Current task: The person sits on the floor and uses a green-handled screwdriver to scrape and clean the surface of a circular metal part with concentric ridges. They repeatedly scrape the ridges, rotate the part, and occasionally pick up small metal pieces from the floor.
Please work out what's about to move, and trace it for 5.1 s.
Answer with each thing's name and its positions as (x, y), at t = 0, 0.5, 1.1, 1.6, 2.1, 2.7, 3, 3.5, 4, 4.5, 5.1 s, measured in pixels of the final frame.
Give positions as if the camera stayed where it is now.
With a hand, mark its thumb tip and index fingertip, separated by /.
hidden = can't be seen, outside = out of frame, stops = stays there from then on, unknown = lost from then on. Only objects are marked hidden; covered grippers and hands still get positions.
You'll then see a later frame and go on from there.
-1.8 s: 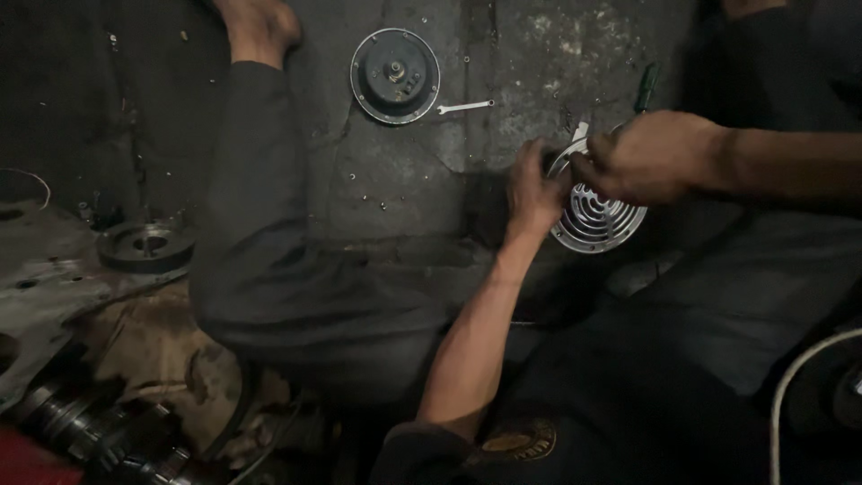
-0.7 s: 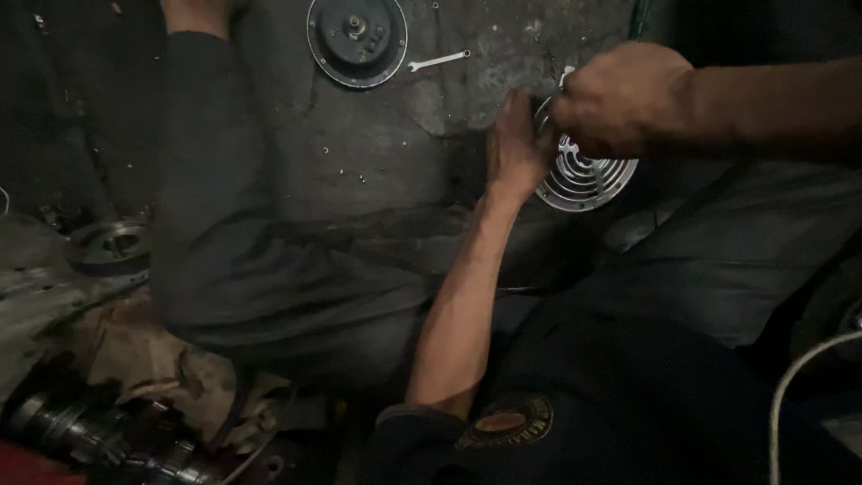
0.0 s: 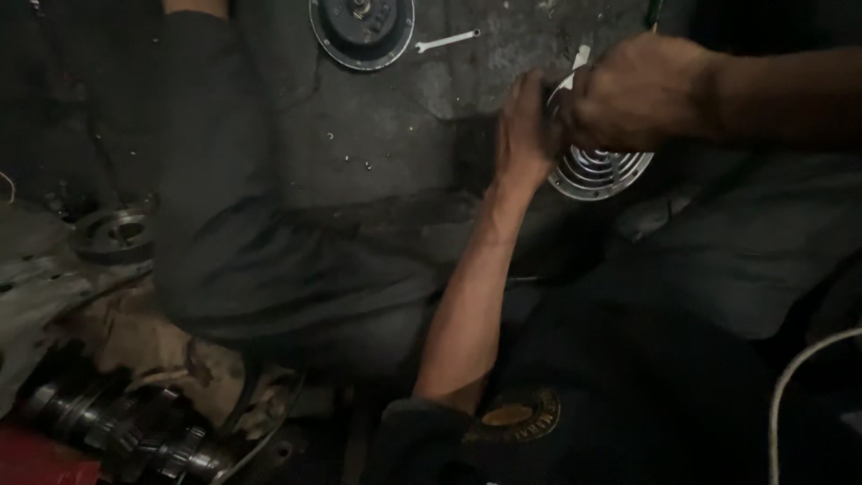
round chrome horn with concentric grille: (598, 141) (592, 115) (584, 91) (627, 118) (649, 110) (632, 132) (641, 107) (653, 78) stops
small green screwdriver: hidden hidden hidden outside (737, 75) (725, 133) (747, 43) outside outside outside outside
left hand: (558, 106)/(542, 69) (547, 84)/(544, 81) (534, 105)/(530, 94) (590, 85)/(559, 78) (659, 28)/(629, 16) (681, 43)/(624, 14) (628, 29)/(570, 28) outside outside outside outside
right hand: (600, 126)/(603, 111) (589, 133)/(580, 115) (572, 133)/(577, 113) (667, 15)/outside (712, 72)/(716, 83) (694, 128)/(683, 145) (716, 49)/(714, 73) outside outside outside outside

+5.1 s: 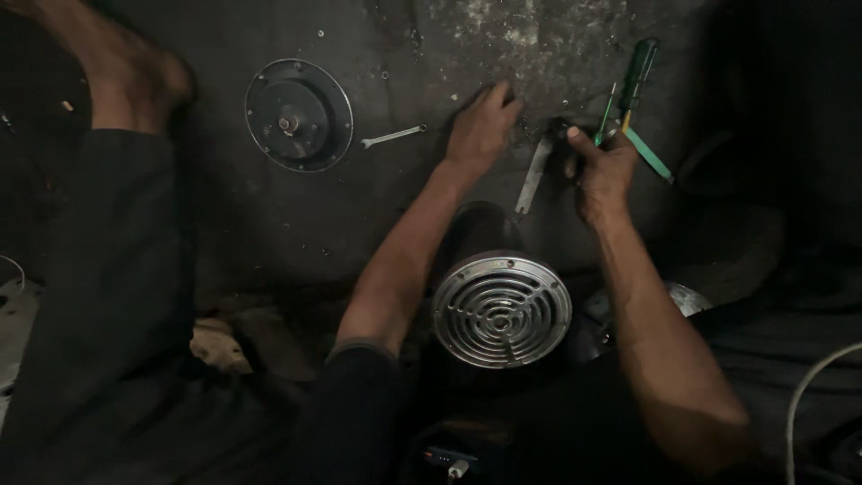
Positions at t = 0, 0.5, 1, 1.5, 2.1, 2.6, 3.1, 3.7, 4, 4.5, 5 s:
small green screwdriver: (603, 127) (619, 223) (569, 262) (562, 255) (549, 261) (541, 261) (536, 262) (538, 263) (543, 276) (574, 270) (546, 247)
left hand: (506, 119)/(520, 100) (511, 114)/(512, 80) (500, 120)/(491, 111) (503, 137)/(505, 115) (525, 135)/(536, 126) (520, 143)/(526, 117) (511, 137)/(530, 123) (516, 137)/(525, 126) (497, 128)/(488, 93) (484, 197)/(484, 178) (479, 241)/(478, 213)
right hand: (570, 130)/(579, 125) (584, 236)/(591, 224) (549, 280)/(565, 268) (539, 283)/(561, 245) (528, 286)/(539, 251) (523, 290)/(536, 251) (517, 290)/(525, 259) (517, 289)/(526, 261) (523, 301)/(536, 269) (530, 275)/(542, 263) (505, 254)/(513, 235)

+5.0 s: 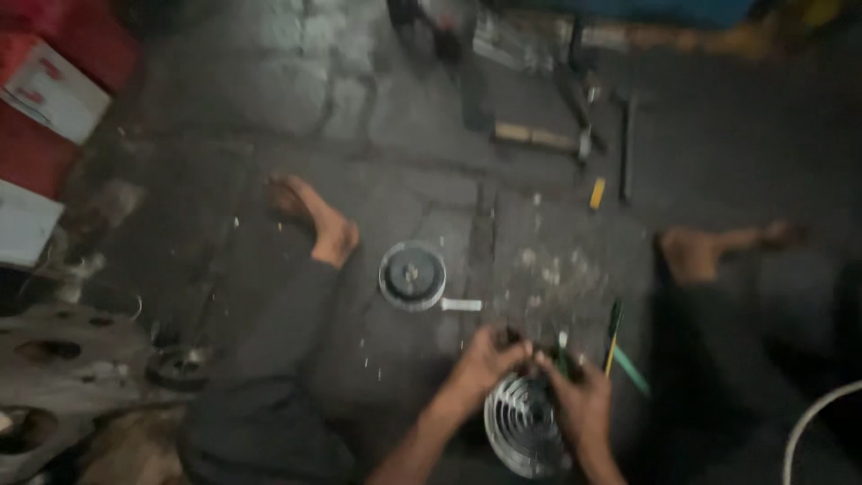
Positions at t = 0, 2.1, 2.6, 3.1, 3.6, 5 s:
round chrome horn with concentric grille: (529, 420) (539, 373) stops
small green screwdriver: (566, 361) (560, 327) (550, 341) (594, 370) (587, 355) (592, 333)
left hand: (527, 347)/(523, 336) (537, 351)/(532, 335) (522, 344)/(519, 333) (508, 328)/(505, 320) (491, 343)/(487, 337) (482, 350)/(481, 352)
right hand: (541, 362)/(543, 356) (557, 351)/(558, 357) (546, 354)/(542, 353) (575, 372)/(595, 355) (570, 362)/(585, 355) (579, 337)/(585, 339)

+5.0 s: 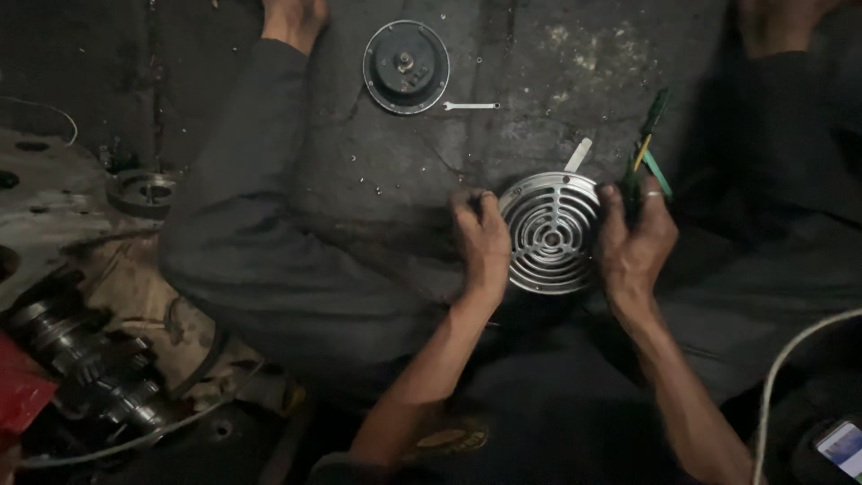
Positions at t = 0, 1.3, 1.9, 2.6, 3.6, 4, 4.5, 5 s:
round chrome horn with concentric grille: (551, 234) (518, 249) (542, 249) (566, 256) stops
small green screwdriver: (630, 186) (583, 205) (612, 202) (566, 212) (528, 236) (559, 237) (578, 237) (576, 237)
left hand: (489, 197)/(488, 197) (462, 205)/(464, 205) (487, 198)/(480, 203) (516, 217)/(515, 206) (521, 211)/(525, 203) (520, 209)/(518, 204) stops
right hand: (612, 190)/(619, 192) (563, 200)/(569, 201) (589, 200)/(603, 196) (555, 216)/(564, 199) (544, 259)/(538, 217) (544, 249)/(563, 220) (578, 249)/(597, 233) (584, 236)/(602, 231)

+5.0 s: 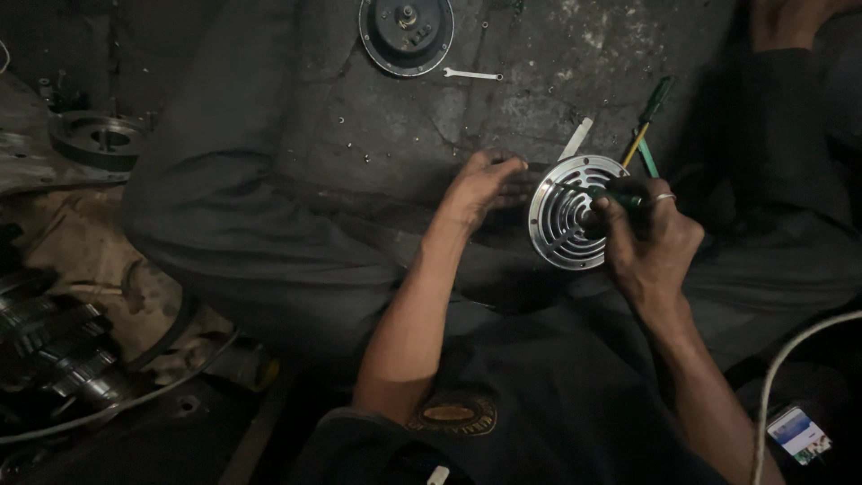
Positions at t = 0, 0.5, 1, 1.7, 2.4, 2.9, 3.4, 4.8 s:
small green screwdriver: (597, 193) (597, 188) (595, 181) hidden hidden hidden hidden (593, 175)
right hand: (606, 191)/(624, 187) (603, 182)/(618, 178) (595, 179)/(621, 133) (591, 199)/(600, 160) (577, 209)/(579, 163) (564, 208)/(566, 168) (590, 216)/(581, 166) (598, 188)/(614, 139)

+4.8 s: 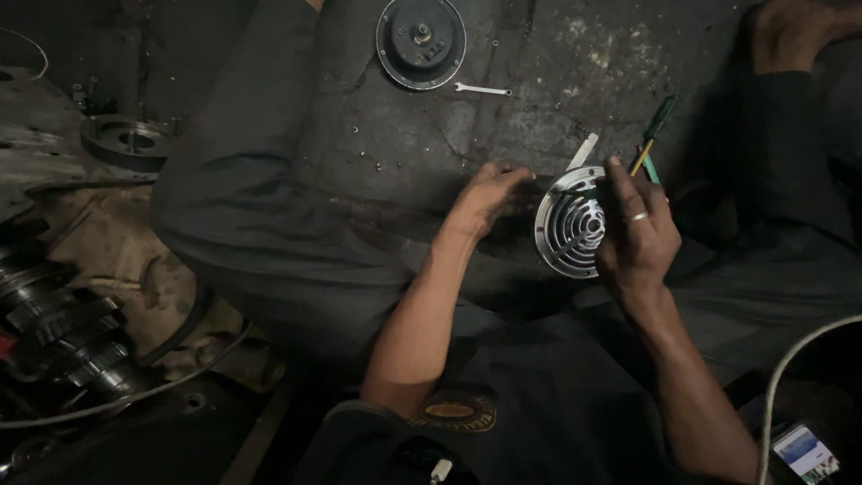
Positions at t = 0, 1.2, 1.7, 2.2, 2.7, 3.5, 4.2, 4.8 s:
small green screwdriver: (593, 193) (591, 191) (594, 193) (593, 191) hidden hidden hidden (630, 213)
left hand: (529, 176)/(530, 174) (538, 193)/(539, 185) (541, 193)/(539, 181) (538, 194)/(541, 181) (530, 187)/(529, 174) (588, 171)/(589, 160) (596, 188)/(598, 174) (587, 187)/(588, 169)
right hand: (598, 205)/(613, 159) (613, 188)/(619, 159) (612, 187)/(617, 162) (614, 187)/(618, 164) (616, 194)/(632, 164) (603, 206)/(631, 175) (598, 212)/(621, 184) (612, 208)/(620, 181)

